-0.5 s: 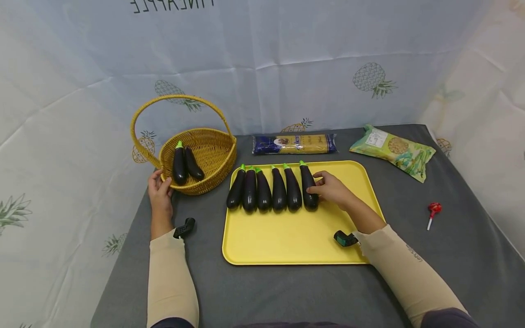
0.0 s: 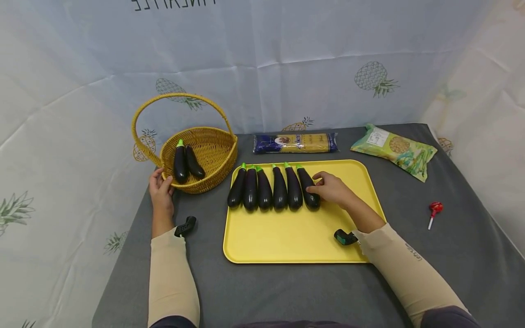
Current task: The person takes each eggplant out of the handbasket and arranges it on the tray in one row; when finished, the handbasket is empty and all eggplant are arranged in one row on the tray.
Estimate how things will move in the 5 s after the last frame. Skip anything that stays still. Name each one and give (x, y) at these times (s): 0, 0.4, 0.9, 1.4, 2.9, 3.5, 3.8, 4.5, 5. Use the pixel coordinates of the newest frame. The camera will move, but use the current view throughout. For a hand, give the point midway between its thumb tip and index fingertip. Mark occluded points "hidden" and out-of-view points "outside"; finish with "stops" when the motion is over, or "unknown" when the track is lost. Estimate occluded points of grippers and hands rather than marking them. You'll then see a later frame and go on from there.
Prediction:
long purple eggplant without green stem: (194, 163) (194, 163) (194, 163) (194, 163) (196, 153) (200, 146) (209, 144) (270, 155) (314, 169)
right hand: (310, 184) (311, 174) (258, 154) (197, 154) (194, 153) (200, 143) (211, 143) (276, 155) (321, 166)

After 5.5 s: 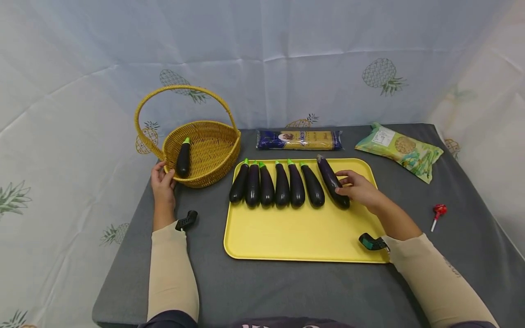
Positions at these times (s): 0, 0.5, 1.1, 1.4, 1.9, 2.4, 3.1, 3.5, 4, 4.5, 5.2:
dark eggplant with green stem: (184, 159) (184, 159) (184, 159) (184, 159) (184, 159) (183, 158) (194, 157) (197, 152) (205, 146) (239, 145) (320, 142)
right hand: (337, 181) (330, 184) (321, 167) (280, 155) (210, 148) (176, 163) (191, 158) (195, 150) (204, 148) (243, 149) (322, 145)

